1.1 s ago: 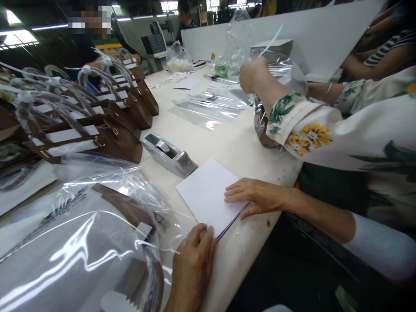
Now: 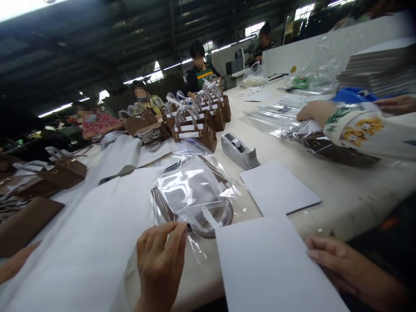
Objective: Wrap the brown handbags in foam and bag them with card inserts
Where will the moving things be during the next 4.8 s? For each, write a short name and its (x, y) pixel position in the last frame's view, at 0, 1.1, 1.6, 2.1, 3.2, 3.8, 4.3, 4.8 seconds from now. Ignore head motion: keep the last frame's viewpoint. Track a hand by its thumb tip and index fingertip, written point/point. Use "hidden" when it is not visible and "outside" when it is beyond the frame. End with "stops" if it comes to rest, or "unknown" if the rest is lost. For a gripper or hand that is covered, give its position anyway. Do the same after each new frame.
brown handbag in clear plastic bag: (192, 195) (191, 194) (192, 193) (186, 196) (188, 192) (190, 185) (186, 182) (188, 178)
white card insert: hidden (185, 184) (186, 185) (186, 185) (183, 183) (184, 177) (182, 176) (184, 170)
white card insert with grey-brown back: (280, 189) (280, 189) (280, 189) (276, 182) (302, 266) (250, 251) (227, 232) (214, 197)
left hand: (184, 235)/(187, 227) (187, 217)/(185, 208) (186, 216)/(185, 202) unknown

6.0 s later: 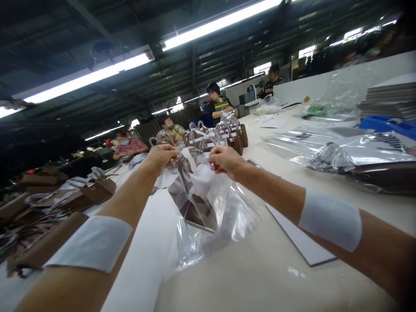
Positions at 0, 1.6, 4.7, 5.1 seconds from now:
brown handbag in clear plastic bag: (200, 192) (282, 148) (276, 156) (276, 156)
brown handbag with wrapped handles: (218, 158) (218, 158) outside outside
left hand: (181, 153)/(178, 153) (250, 125)/(252, 126) outside/(195, 311) outside
right hand: (210, 160)/(212, 156) (273, 104)/(270, 100) (167, 215)/(184, 218) (153, 252)/(168, 257)

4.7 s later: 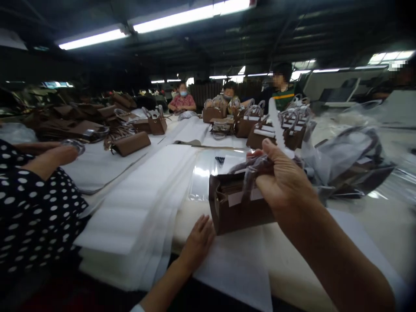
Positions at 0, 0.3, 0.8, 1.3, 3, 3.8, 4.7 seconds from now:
brown handbag with wrapped handles: (246, 199) (231, 235) (230, 227) (237, 216) hidden (268, 221) (268, 221)
white foam wrapping sheet: (235, 260) (235, 260) (235, 260) (235, 260) (236, 152) (239, 176) (240, 172)
left hand: (212, 236)/(215, 221) (194, 245)/(191, 220) (203, 235)/(201, 219) (196, 226)/(197, 216) (227, 123)/(224, 129) (233, 203)/(233, 201) (242, 195)/(241, 188)
right hand: (261, 141)/(268, 151) (251, 154)/(254, 164) (248, 173)/(247, 176) (283, 208)/(280, 192) (239, 129)/(230, 132) (257, 168)/(251, 172) (269, 181)/(255, 164)

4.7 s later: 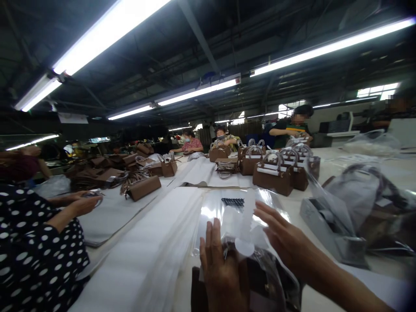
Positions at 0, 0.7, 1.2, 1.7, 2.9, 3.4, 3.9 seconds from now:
brown handbag with wrapped handles: (250, 286) outside (255, 293) (269, 272) (255, 262) stops
white foam wrapping sheet: (239, 224) outside (266, 258) (268, 298) (263, 292) (249, 283) (246, 250)
left hand: (238, 256)/(239, 245) outside outside (239, 275)/(239, 279) (250, 256)/(246, 249) (278, 213)/(270, 216) (282, 263)/(287, 254)
right hand: (265, 238)/(249, 218) (267, 245)/(265, 234) (260, 219)/(262, 221) (257, 211)/(257, 208) (284, 266)/(288, 268) (281, 300)/(268, 268) (291, 272)/(286, 273)

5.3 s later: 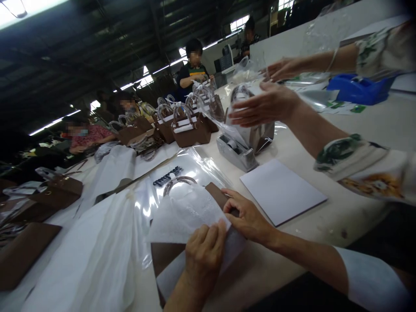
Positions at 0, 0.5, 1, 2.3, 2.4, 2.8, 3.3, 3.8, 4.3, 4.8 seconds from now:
white foam wrapping sheet: (190, 227) (189, 228) (186, 229) (185, 235) (185, 235) (183, 237) (187, 236) (187, 235) (189, 241) (191, 243)
piece of clear tape: hidden hidden hidden (215, 228) (214, 228) (225, 234) hidden hidden hidden hidden
left hand: (220, 235)/(226, 223) (234, 252)/(229, 230) (231, 251)/(226, 230) (224, 258)/(227, 236) (224, 260)/(227, 238) (222, 258)/(220, 231) (226, 260)/(227, 235) (221, 263)/(234, 246) (186, 299)/(181, 286) (169, 287)/(170, 279)
right hand: (228, 215)/(227, 217) (238, 164)/(234, 161) (272, 95)/(273, 108) (219, 230)/(220, 233) (219, 231)/(220, 234) (224, 238)/(226, 225) (248, 247)/(248, 255) (225, 224)/(227, 222) (171, 273)/(155, 226) (167, 240)/(153, 215)

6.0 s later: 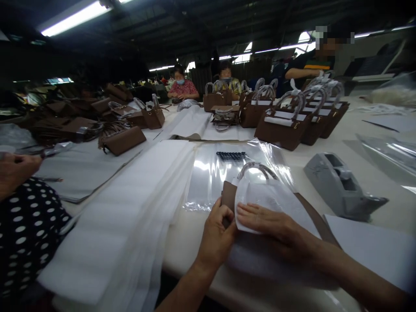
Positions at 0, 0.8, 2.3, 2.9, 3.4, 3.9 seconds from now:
brown handbag with wrapped handles: (273, 225) (281, 233) (271, 225) stops
white foam wrapping sheet: (273, 224) (274, 229) hidden hidden (272, 236) (264, 226)
piece of clear tape: hidden hidden hidden (382, 195) (386, 214) (235, 239)
left hand: (239, 221)/(235, 227) (239, 216)/(227, 189) unknown
right hand: (261, 234)/(238, 219) (250, 259)/(230, 238) (399, 174)/(384, 175) (385, 196)/(401, 203) (386, 211)/(390, 218) (240, 237)/(237, 237)

